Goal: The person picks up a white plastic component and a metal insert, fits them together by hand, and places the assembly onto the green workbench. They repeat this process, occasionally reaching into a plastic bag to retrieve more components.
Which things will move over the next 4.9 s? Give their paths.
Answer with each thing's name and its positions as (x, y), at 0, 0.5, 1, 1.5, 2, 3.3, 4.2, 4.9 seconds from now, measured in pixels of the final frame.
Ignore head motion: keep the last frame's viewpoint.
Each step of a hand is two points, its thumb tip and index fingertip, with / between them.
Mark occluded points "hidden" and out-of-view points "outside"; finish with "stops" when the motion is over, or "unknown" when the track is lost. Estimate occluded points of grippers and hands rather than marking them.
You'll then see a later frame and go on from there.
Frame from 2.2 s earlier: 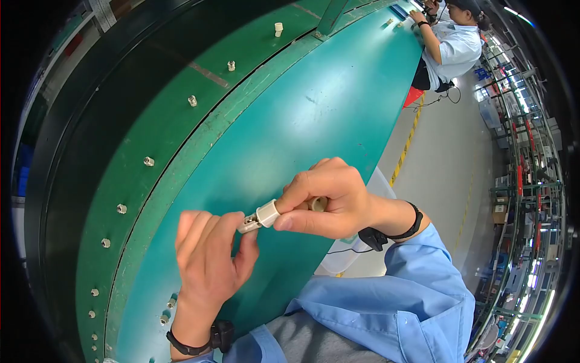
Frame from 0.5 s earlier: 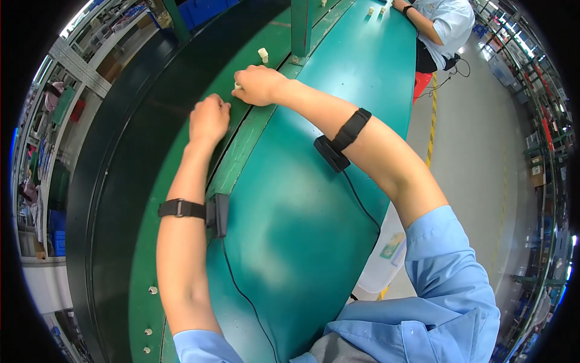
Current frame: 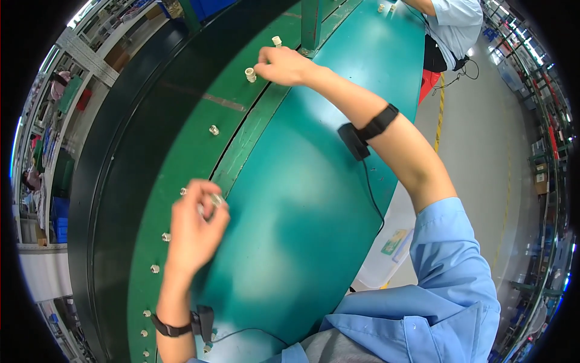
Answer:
white plastic socket shell: hidden hidden (257, 214) (234, 240) (232, 264) (236, 280) (201, 215) (249, 69)
white insert with metal contacts: (217, 200) (260, 248) (247, 253) (237, 263) (226, 275) (229, 291) (197, 227) (252, 76)
white insert with metal contacts: (214, 130) (214, 130) (214, 130) (214, 130) (214, 130) (214, 130) (247, 72) (272, 67)
left hand: (221, 206)/(216, 193) (267, 245)/(260, 233) (262, 247)/(252, 244) (259, 253)/(245, 254) (250, 259)/(236, 263) (253, 273)/(240, 275) (209, 220)/(205, 217) (251, 75)/(247, 77)
right hand: (261, 70)/(264, 68) (258, 184)/(263, 189) (256, 209)/(260, 205) (244, 239)/(247, 233) (251, 257)/(250, 254) (253, 272)/(262, 268) (241, 84)/(248, 76) (282, 65)/(281, 65)

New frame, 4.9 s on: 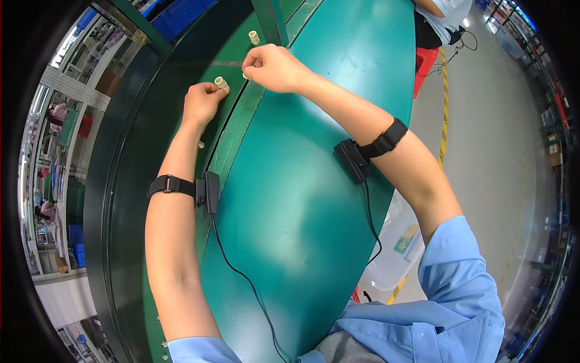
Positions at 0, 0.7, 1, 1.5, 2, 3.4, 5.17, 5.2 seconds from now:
white plastic socket shell: (220, 83) (198, 88) stops
white insert with metal contacts: (225, 89) (203, 94) stops
white insert with metal contacts: (246, 75) (208, 214) (203, 314) (195, 362) outside outside hidden hidden
white insert with metal contacts: (201, 144) (201, 144) (216, 120) hidden hidden hidden hidden hidden
white insert with metal contacts: (154, 265) (154, 265) (154, 265) (153, 211) (146, 257) hidden hidden hidden
white insert with metal contacts: (150, 294) (150, 294) (150, 294) (150, 294) (143, 270) hidden (204, 333) (203, 334)
white insert with metal contacts: (153, 291) (153, 291) (153, 291) (153, 291) (153, 291) (153, 291) (169, 224) (169, 228)
left hand: (225, 88)/(222, 91) (219, 202)/(211, 200) (238, 285)/(233, 284) (233, 339)/(228, 338) (238, 353)/(234, 353) outside (195, 329)/(206, 321) (194, 327)/(206, 319)
right hand: (248, 72)/(250, 72) (206, 200)/(208, 191) (209, 126)/(210, 108) (197, 164)/(192, 158) (188, 192)/(188, 184) (220, 352)/(216, 349) (174, 226)/(173, 216) (174, 229)/(173, 219)

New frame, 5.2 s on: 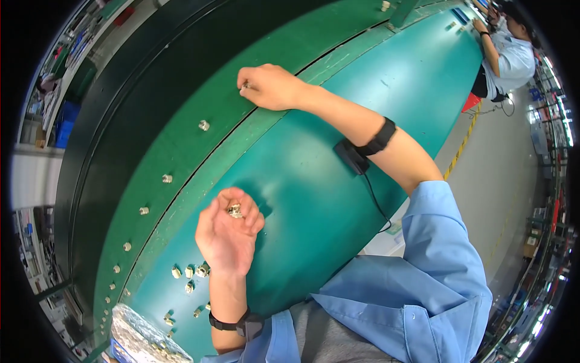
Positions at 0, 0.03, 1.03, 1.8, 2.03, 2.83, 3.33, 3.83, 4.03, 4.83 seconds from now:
white plastic socket shell: hidden hidden hidden (204, 247) (204, 270) (220, 285) (260, 74) stops
white insert with metal contacts: (245, 86) (242, 89) (221, 250) (201, 268) (202, 277) (216, 288) hidden hidden hidden hidden
white insert with metal contacts: (204, 125) (204, 125) (204, 125) (204, 125) (204, 125) (204, 125) (204, 125) (204, 125) (215, 108) outside
left hand: (218, 205)/(240, 198) (217, 202)/(239, 195) (222, 248)/(236, 246) (206, 262)/(219, 263) (208, 268)/(220, 269) (213, 272)/(240, 275) (208, 239)/(241, 245) (250, 268)/(255, 258) (254, 274)/(261, 266) outside
right hand: (240, 94)/(241, 86) (238, 97)/(240, 89) (242, 222)/(236, 220) (216, 232)/(215, 235) (220, 263)/(219, 259) (231, 278)/(225, 268) (257, 81)/(262, 74) (245, 71)/(248, 54) (232, 103)/(233, 92) outside/(170, 362)

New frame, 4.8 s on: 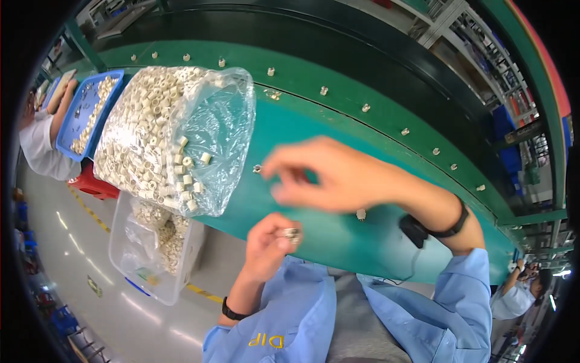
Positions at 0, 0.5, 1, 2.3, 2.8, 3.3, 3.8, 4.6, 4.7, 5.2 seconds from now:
white plastic socket shell: hidden hidden (337, 205) (443, 217) (456, 209) (476, 213) (475, 223) (473, 208) (476, 201) (477, 187)
white insert with metal contacts: (290, 234) (215, 239) (324, 215) (407, 214) (447, 212) (478, 210) (471, 219) (498, 211) (501, 210) hidden
left hand: (285, 239)/(291, 234) (219, 245)/(227, 238) (318, 217)/(319, 214) (413, 219)/(408, 219) (439, 200)/(436, 209) (472, 204)/(462, 213) (473, 212)/(464, 222) (466, 202)/(459, 218) (467, 200)/(461, 216) (452, 210)/(445, 220)
right hand: (283, 202)/(273, 184) (206, 166)/(203, 161) (346, 218)/(342, 205) (436, 223)/(439, 214) (446, 215)/(447, 203) (475, 217)/(481, 206) (472, 228)/(480, 221) (470, 213)/(475, 203) (476, 206)/(481, 197) (479, 190)/(479, 186)

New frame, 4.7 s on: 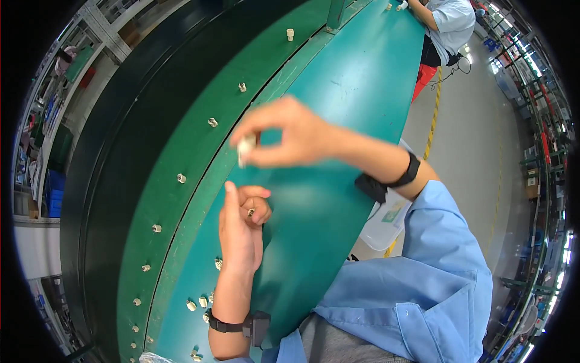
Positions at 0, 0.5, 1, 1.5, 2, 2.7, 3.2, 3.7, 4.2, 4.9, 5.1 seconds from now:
white plastic socket shell: (246, 145) (264, 60) (281, 44) (298, 29) stops
white plastic socket shell: hidden hidden hidden hidden hidden outside (214, 336) (232, 310) (235, 308) (248, 131) (280, 46)
white insert with metal contacts: (242, 87) (242, 87) (251, 77) (228, 282) (254, 360) (240, 356) (234, 318) (249, 309) (246, 301) (236, 144) hidden
left hand: (233, 185)/(261, 198) (245, 221)/(259, 231) (242, 242)/(253, 247) (219, 323)/(203, 322) outside outside (226, 332)/(218, 326) (231, 312)/(222, 307) (238, 308)/(228, 306) (248, 194)/(237, 184) (258, 194)/(249, 187)
right hand: (251, 159)/(236, 144) (266, 62)/(263, 57) (257, 80)/(256, 75) (211, 333)/(204, 328) outside outside (225, 334)/(213, 333) (242, 307)/(229, 308) (247, 304)/(233, 307) (248, 142)/(241, 135) (278, 53)/(273, 49)

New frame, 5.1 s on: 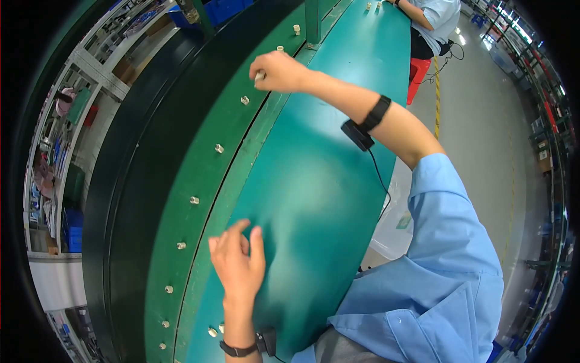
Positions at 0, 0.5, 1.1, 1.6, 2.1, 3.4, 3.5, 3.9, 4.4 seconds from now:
white plastic socket shell: hidden hidden hidden hidden hidden outside outside (247, 350) (257, 335)
white insert with metal contacts: (245, 100) (245, 100) (256, 239) (273, 326) outside (258, 329) (261, 325) (270, 314) (283, 306)
left hand: (258, 231)/(248, 225) (271, 265)/(267, 264) (260, 299)/(248, 292) outside outside outside outside (252, 343)/(240, 346) (261, 329)/(245, 329)
right hand: (259, 84)/(253, 80) (265, 76)/(260, 71) (230, 117)/(234, 111) outside outside outside outside (254, 349)/(249, 347) (267, 338)/(257, 333)

